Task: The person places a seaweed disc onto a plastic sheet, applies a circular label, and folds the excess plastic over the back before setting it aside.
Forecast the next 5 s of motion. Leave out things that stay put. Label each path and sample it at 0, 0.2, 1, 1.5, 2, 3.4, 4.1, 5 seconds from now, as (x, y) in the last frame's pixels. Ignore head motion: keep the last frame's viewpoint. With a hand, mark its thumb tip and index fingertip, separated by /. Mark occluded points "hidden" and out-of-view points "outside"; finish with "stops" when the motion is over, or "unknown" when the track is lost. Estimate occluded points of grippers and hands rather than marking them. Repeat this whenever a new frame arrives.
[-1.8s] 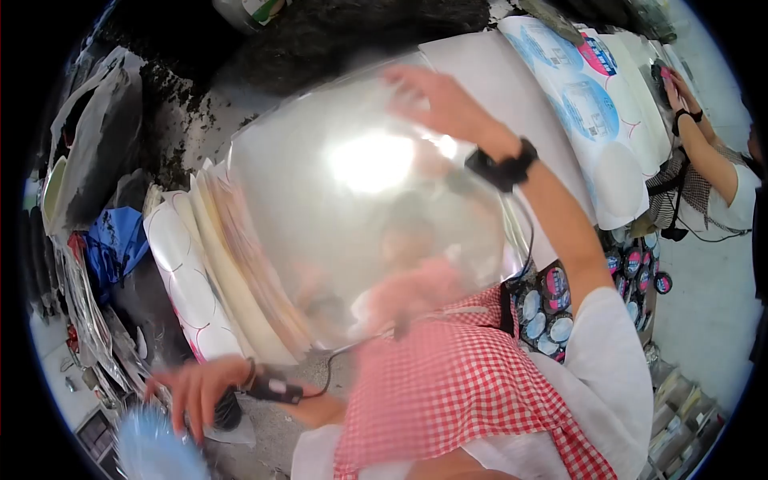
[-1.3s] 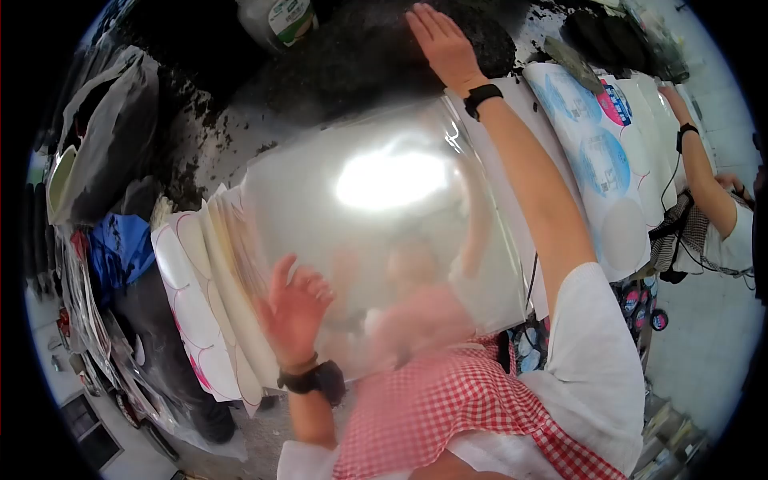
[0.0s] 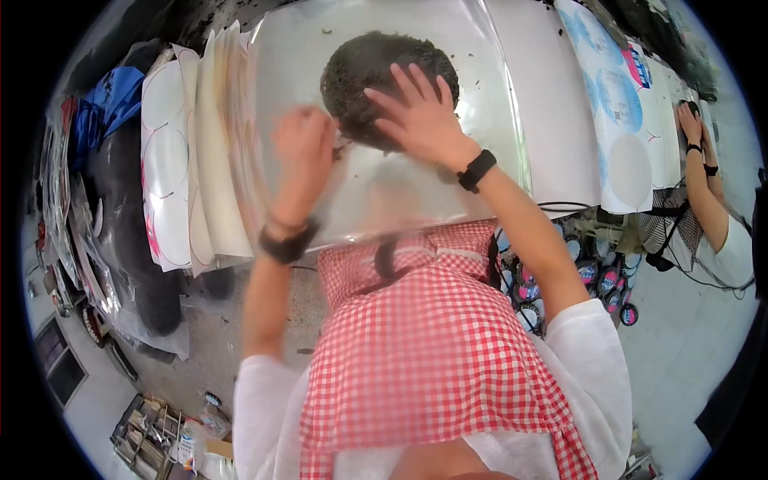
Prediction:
dark round seaweed disc: (389, 90) (389, 90) (392, 93) (387, 83) (380, 79) (378, 76) (385, 72) (399, 75)
clear plastic wrapping sheet: (386, 114) (386, 110) (388, 112) (391, 103) (388, 98) (379, 92) (383, 101) (364, 93)
left hand: (345, 138)/(328, 127) (340, 220)/(327, 211) (358, 97)/(340, 90) (392, 103)/(365, 76) (377, 101)/(366, 71) (382, 93)/(363, 65) (393, 61)/(377, 30) (404, 61)/(401, 43)
right hand: (380, 123)/(369, 91) (383, 123)/(370, 92) (402, 127)/(407, 120) (420, 117)/(443, 81) (415, 151)/(428, 116) (377, 78)/(380, 46) (386, 72)/(378, 52) (592, 99)/(602, 99)

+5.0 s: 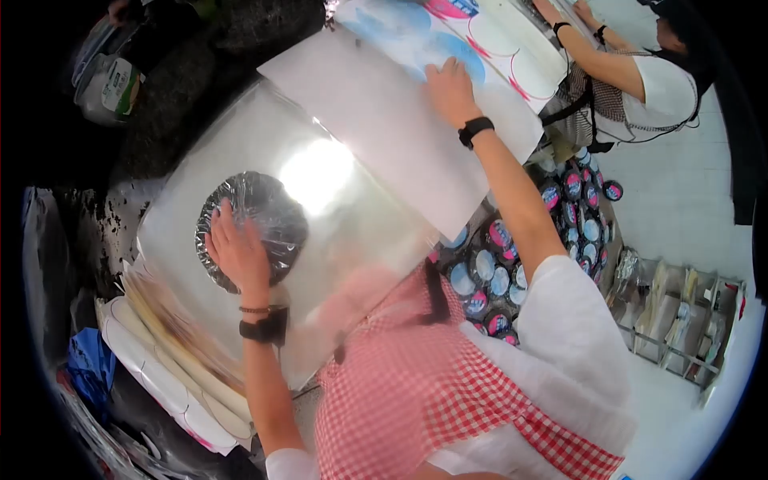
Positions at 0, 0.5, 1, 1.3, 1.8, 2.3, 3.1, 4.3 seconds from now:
right hand: (429, 81)/(437, 72) (431, 82)/(438, 75) (436, 79)/(440, 73) (440, 73)/(444, 69) (434, 78)/(444, 68) (431, 85)/(445, 71) (447, 75)/(451, 72) (455, 78)/(460, 63)

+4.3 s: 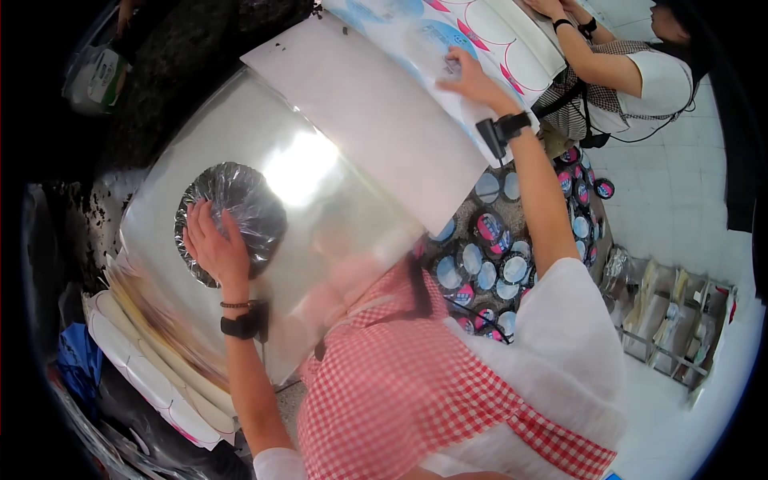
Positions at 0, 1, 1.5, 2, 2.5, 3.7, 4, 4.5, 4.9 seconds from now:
dark round seaweed disc: (230, 224) (227, 227) (217, 233) (228, 223) (243, 235) (250, 230) (247, 234) stops
clear plastic wrapping sheet: (230, 224) (227, 227) (217, 233) (228, 223) (243, 235) (250, 230) (247, 234) stops
round light blue label: (439, 50) (213, 229) (211, 225) (221, 220) hidden hidden hidden hidden hidden
backing sheet of pink labels: (146, 378) (146, 378) (146, 378) (146, 378) (149, 369) (168, 392) (169, 393) (168, 392) (174, 394)
left hand: (223, 211)/(208, 201) (236, 221)/(222, 211) (170, 261)/(162, 236) (203, 261)/(179, 250) (162, 403)/(149, 404) (204, 415)/(201, 413) (202, 414)/(192, 414) (204, 408)/(198, 408) (201, 420)/(194, 420)
right hand: (443, 67)/(449, 53) (244, 240)/(221, 222) (198, 253)/(181, 229) (259, 209)/(256, 161) (253, 257)/(227, 240) (247, 243)/(217, 230) (246, 247)/(214, 235) (246, 249)/(215, 236) unknown

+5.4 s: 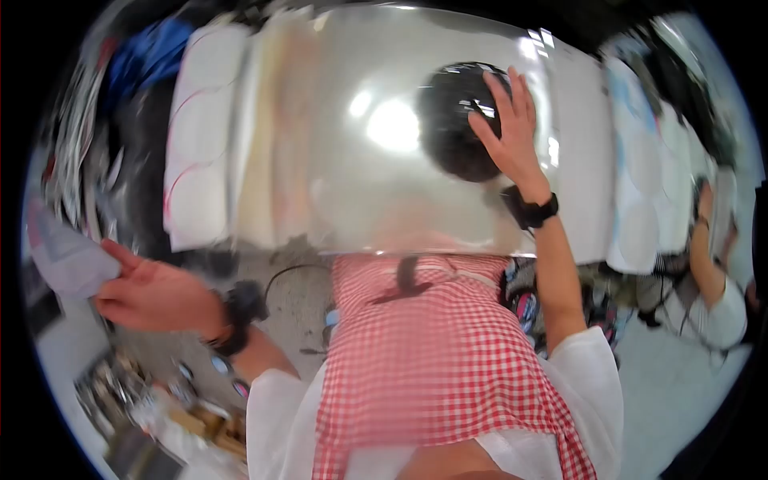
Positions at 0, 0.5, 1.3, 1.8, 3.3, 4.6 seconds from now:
dark round seaweed disc: (473, 121) (477, 113) (132, 302) hidden hidden hidden
dark round seaweed disc: hidden hidden hidden outside (456, 130) (456, 105)
clear plastic wrapping sheet: (473, 121) (477, 113) (132, 302) hidden hidden hidden
round pink and blue label: (66, 254) (475, 104) hidden hidden hidden hidden
left hand: (116, 273)/(111, 253) (451, 144)/(474, 119) (170, 235)/(158, 203) (350, 61)/(381, 53) (378, 226)/(370, 216) (454, 130)/(447, 96)
right hand: (472, 124)/(486, 84) (501, 142)/(525, 110) (502, 17)/outside (517, 3)/outside (442, 147)/(441, 115) (454, 135)/(465, 103)

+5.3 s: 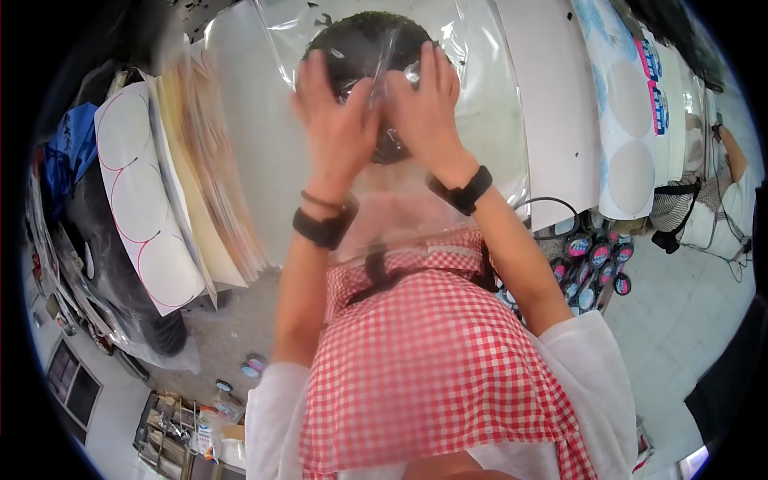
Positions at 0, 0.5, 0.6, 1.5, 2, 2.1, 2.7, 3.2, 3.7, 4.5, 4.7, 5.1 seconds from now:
dark round seaweed disc: (374, 85) (371, 81) (371, 82) (380, 81) (395, 81) stops
round light blue label: (605, 34) (605, 34) (605, 34) (605, 34) (605, 34) (605, 34) (606, 31) (604, 27) (604, 24) (607, 24) (604, 25) (648, 38)
backing sheet of blue labels: (622, 106) (622, 106) (622, 106) (622, 106) (622, 106) (622, 106) (618, 100) (620, 100) (622, 97) (623, 101) (615, 100) (613, 92)
left hand: (374, 98)/(363, 72) (384, 95)/(366, 65) (388, 100)/(361, 67) (386, 72)/(410, 45) (401, 73)/(409, 59) (400, 73)/(408, 60) (402, 72)/(412, 58) (401, 71)/(411, 57) (402, 71)/(412, 58) (404, 74)/(412, 58) (403, 71)/(411, 57) (403, 75)/(410, 49)
right hand: (393, 92)/(401, 69) (381, 86)/(391, 50) (381, 86)/(394, 46) (402, 98)/(418, 49) (584, 51)/(602, 51) (589, 38)/(615, 38) (577, 27)/(607, 31) (581, 26)/(590, 26) (596, 25)/(597, 27) (583, 19)/(590, 23) (584, 25)/(597, 25) (670, 38)/(677, 45)

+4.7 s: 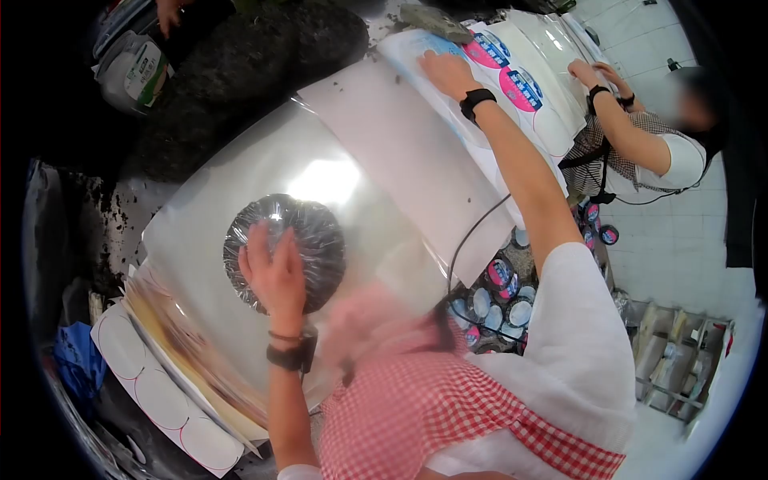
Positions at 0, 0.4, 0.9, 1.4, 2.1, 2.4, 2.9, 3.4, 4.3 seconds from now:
dark round seaweed disc: (284, 256) (285, 256) (282, 263) (283, 254) (274, 268) (282, 265) (263, 270) (293, 280) (292, 277)
clear plastic wrapping sheet: (284, 256) (285, 256) (282, 263) (283, 254) (274, 268) (282, 265) (263, 270) (293, 280) (292, 277)
round light blue label: (432, 58) (472, 36) (288, 223) (278, 254) (282, 261) (280, 261) (266, 270) hidden hidden
backing sheet of blue labels: (480, 118) (473, 114) (446, 154) stops
left hand: (288, 245)/(287, 230) (290, 247)/(282, 226) (292, 249)/(274, 232) (304, 254)/(277, 236) (235, 287)/(228, 250) (219, 312)/(211, 280) (253, 359)/(227, 340) (242, 400)/(235, 392) (160, 411)/(158, 408)
right hand: (412, 77)/(424, 65) (485, 21)/(495, 20) (342, 255)/(309, 238) (327, 273)/(292, 257) (255, 268)/(239, 237) (263, 293)/(241, 269) (303, 285)/(292, 254) (330, 322)/(295, 311) (327, 320)/(296, 311)

